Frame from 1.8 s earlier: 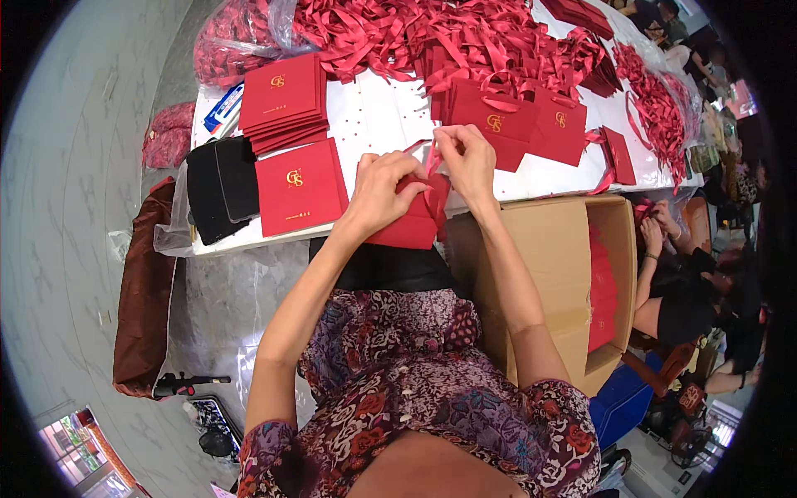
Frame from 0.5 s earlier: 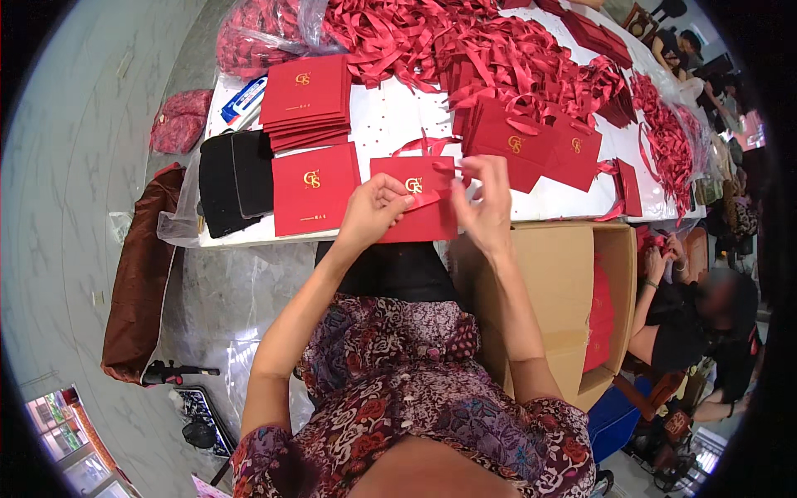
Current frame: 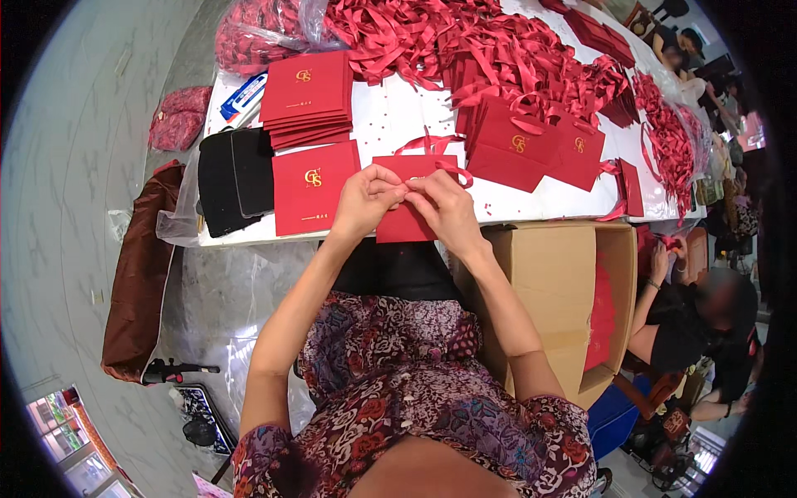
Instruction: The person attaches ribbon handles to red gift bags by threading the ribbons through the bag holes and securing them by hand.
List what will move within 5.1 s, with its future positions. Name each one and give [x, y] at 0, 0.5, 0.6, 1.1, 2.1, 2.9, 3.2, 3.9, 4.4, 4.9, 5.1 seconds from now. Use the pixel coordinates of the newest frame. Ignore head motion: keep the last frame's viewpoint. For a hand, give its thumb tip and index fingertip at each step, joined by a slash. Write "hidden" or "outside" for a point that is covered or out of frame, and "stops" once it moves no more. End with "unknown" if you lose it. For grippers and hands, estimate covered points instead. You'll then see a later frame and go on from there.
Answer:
red gift bag with gold logo: [415, 199] [415, 203] [416, 204] [419, 206] [422, 216] [418, 216] [418, 218] [423, 211] [427, 217] [437, 152] [489, 137]
red satin ribbon: [448, 176] [463, 178] [463, 179] [465, 187] [437, 217] [425, 210] [420, 211] [425, 209] [438, 186] [426, 117] [483, 101]
left hand: [407, 187]/[401, 183] [394, 177]/[390, 159] [394, 177]/[391, 159] [395, 183]/[399, 171] [410, 187]/[409, 180] [403, 171]/[390, 166] [404, 159]/[389, 147] [411, 156]/[403, 148] [417, 204]/[404, 169] [417, 146]/[399, 116] [471, 128]/[458, 101]
right hand: [413, 197]/[415, 185] [412, 177]/[418, 175] [410, 178]/[417, 176] [409, 180]/[418, 180] [417, 175]/[412, 179] [423, 147]/[431, 147] [421, 152]/[429, 148] [420, 142]/[421, 140] [459, 109]/[457, 109] [520, 148]/[533, 138] [542, 161]/[554, 155]

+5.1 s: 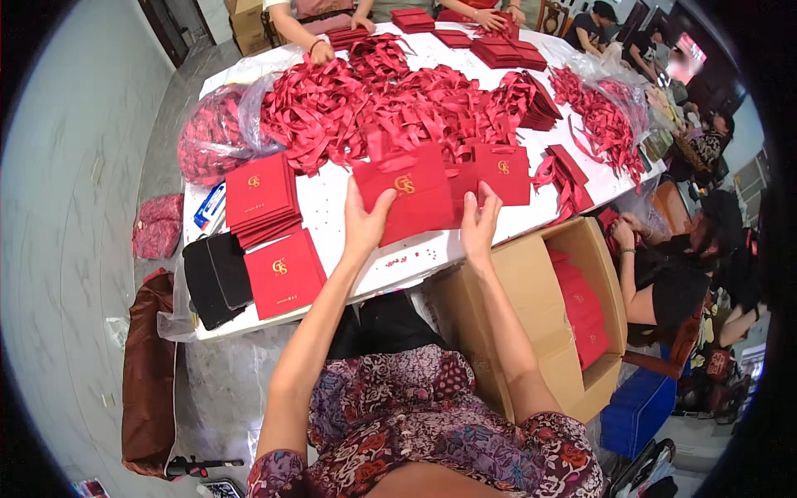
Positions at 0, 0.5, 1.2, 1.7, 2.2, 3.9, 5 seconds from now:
red gift bag with gold logo: [405, 194] [440, 206] [482, 202] [511, 196] [504, 187] [485, 170] [485, 170]
red satin ribbon: [397, 164] [438, 183] hidden hidden hidden hidden hidden
bunch of red gift bags with handles: [458, 189] [438, 203] [480, 199] [508, 194] [501, 185] [480, 168] [480, 168]
red gift bag with gold logo: [280, 275] [280, 275] [280, 275] [280, 275] [280, 275] [308, 272] [342, 266]
left hand: [392, 191]/[377, 171] [431, 204]/[419, 188] [478, 197]/[445, 172] [497, 212]/[472, 173] [484, 212]/[470, 181] [342, 297]/[329, 263] [379, 298]/[370, 261]
right hand: [469, 195]/[481, 185] [448, 202]/[472, 187] [492, 192]/[525, 177] [518, 189]/[541, 182] [495, 215]/[525, 180] [324, 235]/[317, 223] [361, 190]/[350, 176]

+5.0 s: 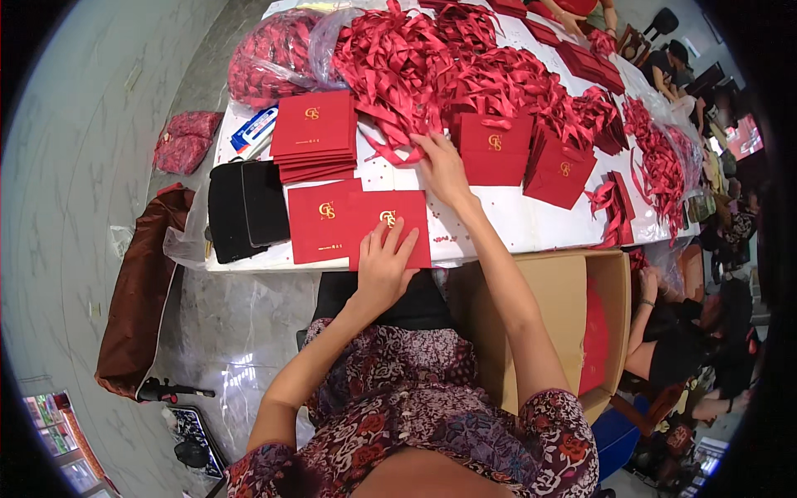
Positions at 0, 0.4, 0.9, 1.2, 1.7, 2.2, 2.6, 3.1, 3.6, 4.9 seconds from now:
red gift bag with gold logo: [389, 229] [393, 234] [393, 237] [394, 238] [394, 240] [398, 247] [399, 249] [390, 249] [388, 245] [389, 225]
red satin ribbon: [396, 153] [425, 203] [426, 218] [428, 221] [432, 223] [425, 220] [423, 220] [419, 218] [441, 248] [410, 208]
left hand: [413, 272]/[418, 231] [421, 276]/[421, 233] [415, 252]/[408, 222] [402, 227]/[392, 195] [400, 222]/[394, 197] [397, 221]/[397, 202] [395, 220]/[397, 204] [392, 218]/[397, 203] [404, 224]/[407, 217] [412, 230]/[409, 222]
right hand: [424, 154]/[417, 137] [457, 213]/[453, 205] [428, 180]/[433, 174] [438, 185]/[444, 185] [415, 226]/[421, 222] [415, 214]/[419, 209] [411, 215]/[415, 211] [409, 213]/[416, 205] [418, 211]/[417, 217] [413, 181]/[412, 187]

